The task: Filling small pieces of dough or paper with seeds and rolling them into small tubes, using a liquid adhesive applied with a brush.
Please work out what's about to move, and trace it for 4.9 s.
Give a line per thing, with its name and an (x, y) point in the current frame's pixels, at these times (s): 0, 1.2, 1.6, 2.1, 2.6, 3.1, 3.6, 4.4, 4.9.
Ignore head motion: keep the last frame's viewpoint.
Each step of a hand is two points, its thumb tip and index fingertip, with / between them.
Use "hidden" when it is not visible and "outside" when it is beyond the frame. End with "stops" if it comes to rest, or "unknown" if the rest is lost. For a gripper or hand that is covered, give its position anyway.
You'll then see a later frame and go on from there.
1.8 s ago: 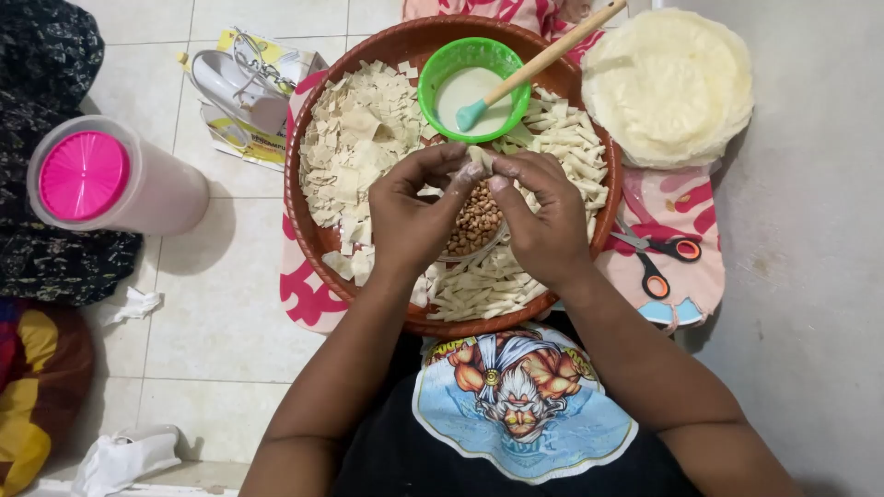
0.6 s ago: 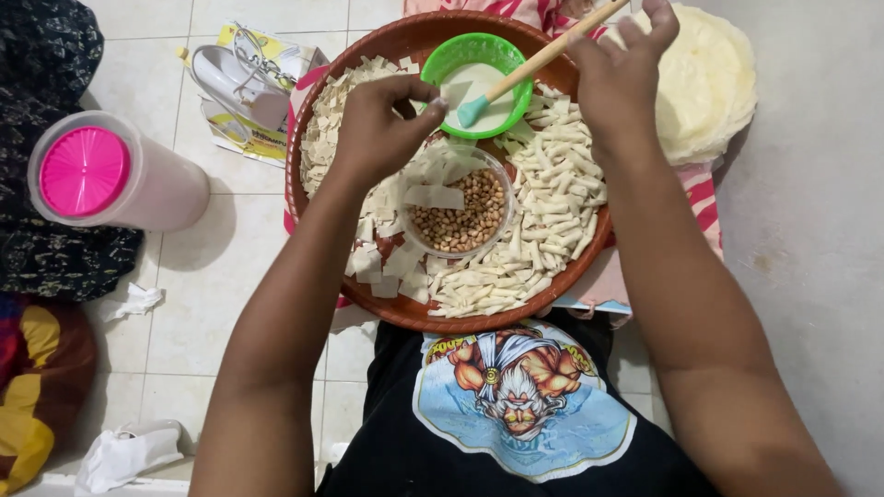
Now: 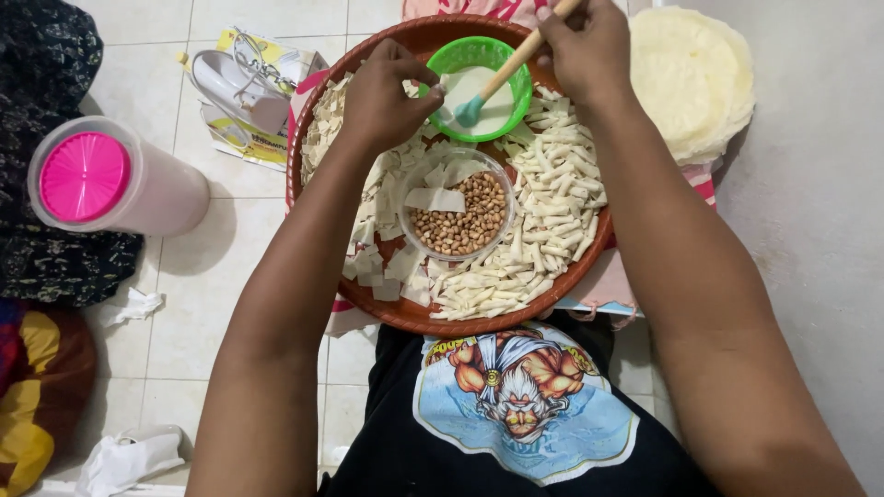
teal silicone brush with wooden handle: (519, 58) (537, 49) (537, 57) stops
small pale dough wrapper piece: (441, 91) (449, 77) (444, 66) (447, 72) (466, 77) stops
left hand: (441, 93)/(432, 91) (436, 85)/(439, 86) (430, 74)/(440, 83) (435, 82)/(443, 87) (448, 87)/(457, 97) (453, 94)/(460, 99) (456, 96)/(463, 105) (463, 106)/(463, 106) (467, 101)/(462, 109)
right hand: (547, 15)/(549, 15) outside (592, 64)/(644, 12) (491, 137)/(482, 90) (486, 133)/(470, 87) (479, 141)/(470, 82) (481, 145)/(474, 83) stops

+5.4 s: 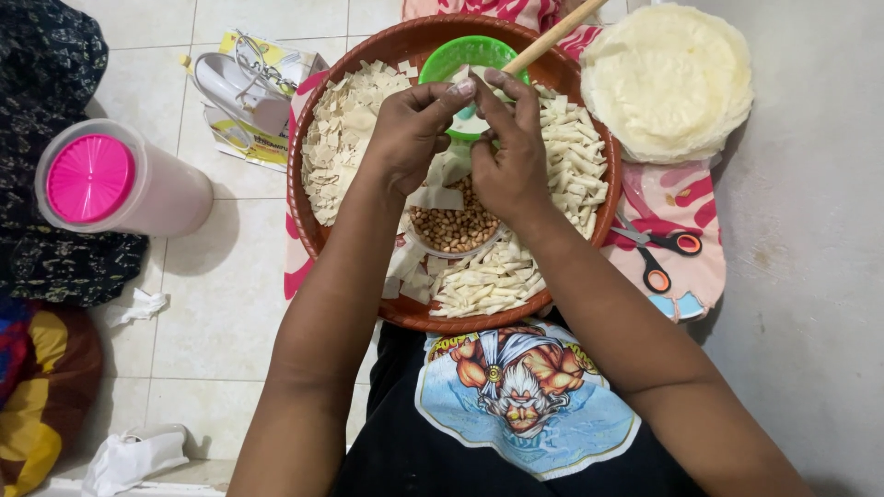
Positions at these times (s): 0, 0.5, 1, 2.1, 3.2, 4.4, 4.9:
small pale dough wrapper piece: (463, 77) (464, 78) (466, 79) (465, 90) (468, 108) (481, 115) (487, 118)
left hand: (464, 95)/(461, 103) (465, 92)/(457, 105) (466, 97)/(461, 104) (475, 104)/(465, 114) (470, 127)/(474, 102) (472, 128)/(476, 118) (480, 133)/(478, 112)
right hand: (487, 143)/(467, 77) (481, 143)/(469, 83) (487, 143)/(471, 82) (486, 149)/(471, 89) (501, 130)/(495, 85) (485, 139)/(490, 112) (502, 131)/(497, 111)

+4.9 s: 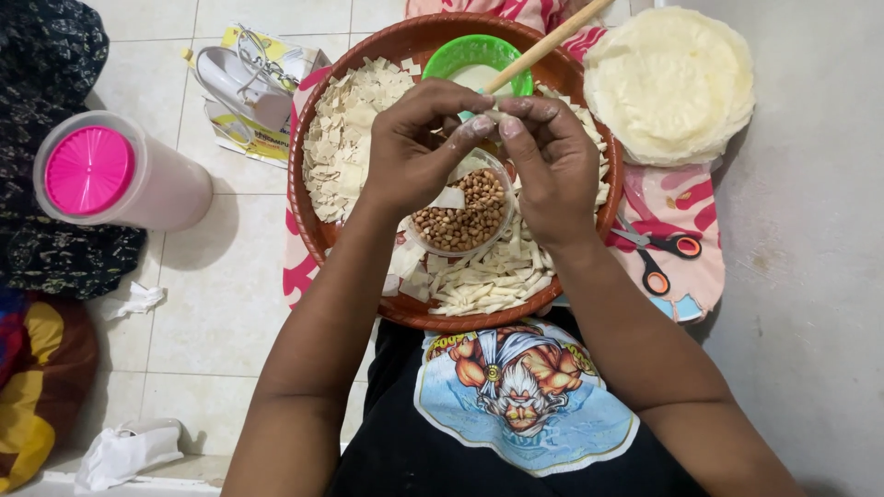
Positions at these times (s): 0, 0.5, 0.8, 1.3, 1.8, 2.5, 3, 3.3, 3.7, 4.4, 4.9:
small pale dough wrapper piece: (495, 116) (510, 125) (519, 125) (524, 132) (579, 162) hidden hidden hidden hidden hidden hidden
small pale dough wrapper strip: (446, 199) (446, 199) (446, 199) (446, 199) (446, 199) (446, 199) (446, 185) (467, 196) (458, 187) (433, 159) (429, 182)
left hand: (488, 130)/(486, 109) (498, 132)/(492, 125) (506, 138)/(496, 112) (502, 154)/(498, 127) (398, 171)/(397, 157) (404, 215)/(407, 200) (436, 199)/(448, 185) (449, 200)/(460, 183) (440, 211)/(447, 199) (423, 172)/(428, 155) (419, 171)/(423, 175)
right hand: (510, 129)/(506, 109) (509, 142)/(511, 120) (520, 141)/(525, 118) (523, 148)/(529, 123) (575, 166)/(586, 160) (595, 170)/(591, 155) (531, 184)/(525, 172) (488, 187)/(481, 170) (480, 169)/(473, 158) (471, 227)/(476, 211) (477, 188)/(467, 178)

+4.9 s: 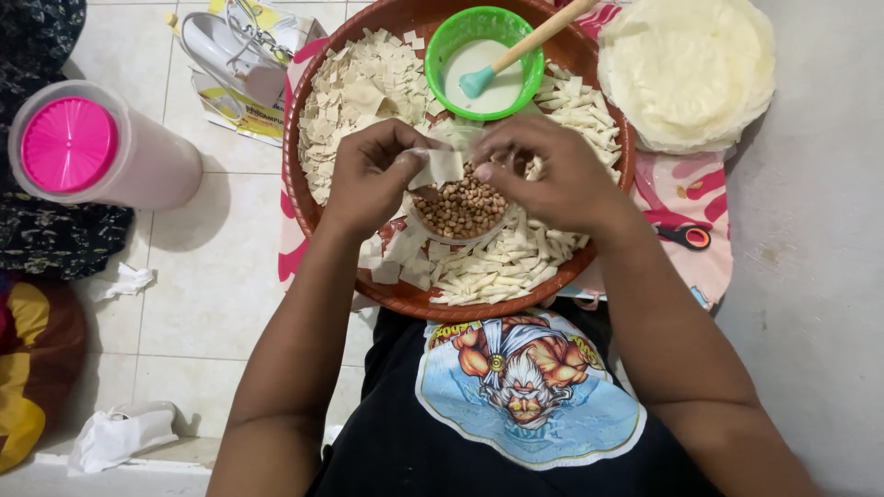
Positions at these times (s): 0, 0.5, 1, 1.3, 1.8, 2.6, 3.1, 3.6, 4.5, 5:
small pale dough wrapper strip: (438, 166) (461, 151) (478, 140) (484, 150) (488, 157) (489, 163) (497, 179) (500, 170) (495, 152) (481, 145)
left hand: (425, 151)/(429, 154) (448, 139)/(447, 112) (478, 173)/(474, 148) (472, 170)/(474, 160) (475, 180)/(469, 161) (472, 181)/(480, 167) (471, 199)/(480, 189) (466, 173)/(468, 169) (457, 150)/(459, 147) (446, 153)/(456, 143)
right hand: (487, 171)/(477, 159) (486, 166)/(487, 154) (492, 144)/(497, 138) (502, 142)/(507, 133) (496, 165)/(494, 151) (492, 171)/(491, 166) (500, 196)/(487, 161) (498, 190)/(492, 176) (490, 167)/(483, 131) (502, 166)/(481, 126)

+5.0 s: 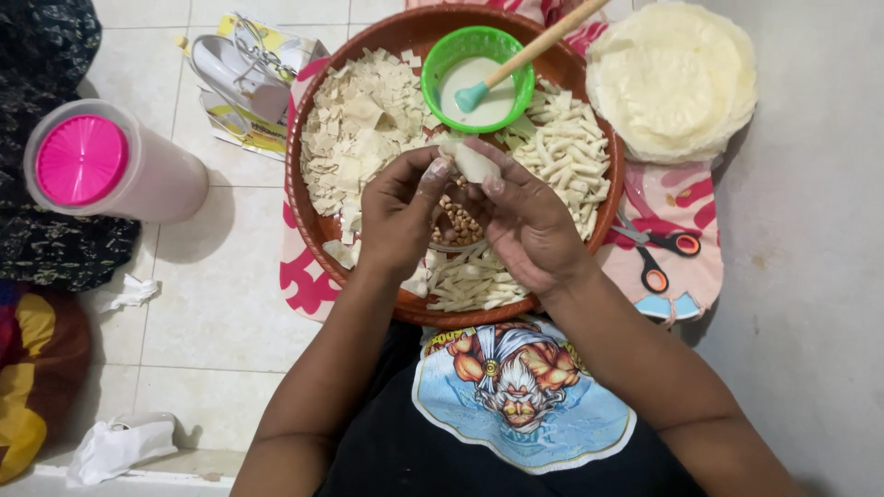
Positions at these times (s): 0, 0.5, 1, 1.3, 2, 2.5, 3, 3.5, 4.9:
small pale dough wrapper strip: (471, 160) (468, 156) (487, 154) (506, 160) (509, 176) (505, 173) (500, 171) (498, 181) (501, 181)
left hand: (438, 167)/(448, 158) (437, 169)/(447, 158) (448, 174)/(457, 164) (456, 177)/(461, 166) (472, 183)/(461, 176) (470, 186)/(461, 182) (464, 183)/(465, 170) (472, 191)/(453, 189) (482, 184)/(443, 186)
right hand: (492, 180)/(472, 141) (507, 179)/(472, 173) (484, 174)/(467, 167) (488, 178)/(479, 166) (489, 189)/(481, 176) (493, 190)/(476, 179) (488, 187)/(473, 178) (488, 198)/(465, 202) (502, 194)/(479, 168)

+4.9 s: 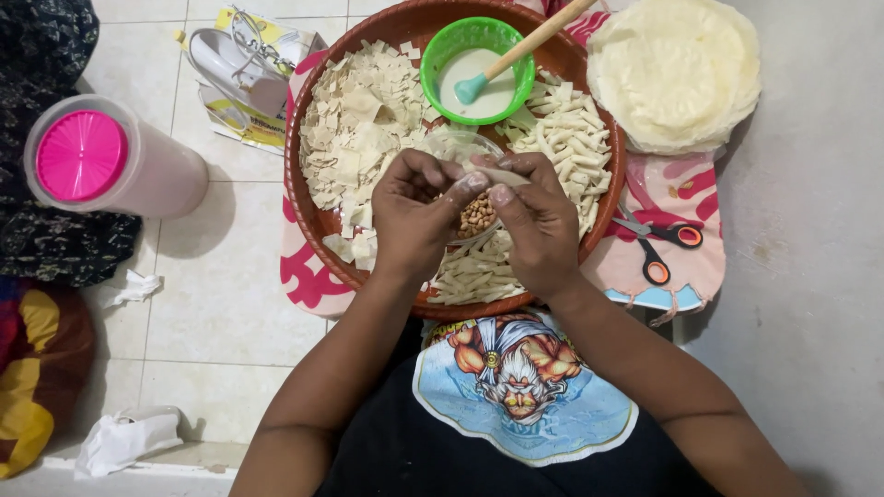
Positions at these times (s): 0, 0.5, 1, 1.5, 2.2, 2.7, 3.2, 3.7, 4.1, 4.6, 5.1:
teal silicone brush with wooden handle: (525, 47) (525, 47) (525, 47) (525, 47) (525, 47) (525, 47) (525, 47) (506, 46) (514, 70) (543, 62) (543, 75)
small pale dough wrapper strip: (497, 175) (505, 174) (505, 167) (499, 167) (502, 149) (492, 124) (445, 68) (434, 56) (432, 46) (453, 69) (448, 53)
left hand: (478, 179)/(438, 180) (477, 181)/(460, 168) (477, 190)/(467, 170) (470, 190)/(453, 167) (481, 158)/(447, 130) (469, 131)/(441, 93) (430, 73)/(408, 47) (421, 61)/(394, 29) (424, 57)/(411, 15) (446, 81)/(436, 30) (422, 58)/(411, 26)
right hand: (497, 189)/(474, 163) (508, 186)/(484, 191) (513, 178)/(482, 182) (512, 173)/(493, 189) (502, 157)/(487, 163) (508, 140)/(501, 141) (563, 38)/(617, 4) outside outside outside (568, 11)/(561, 12)

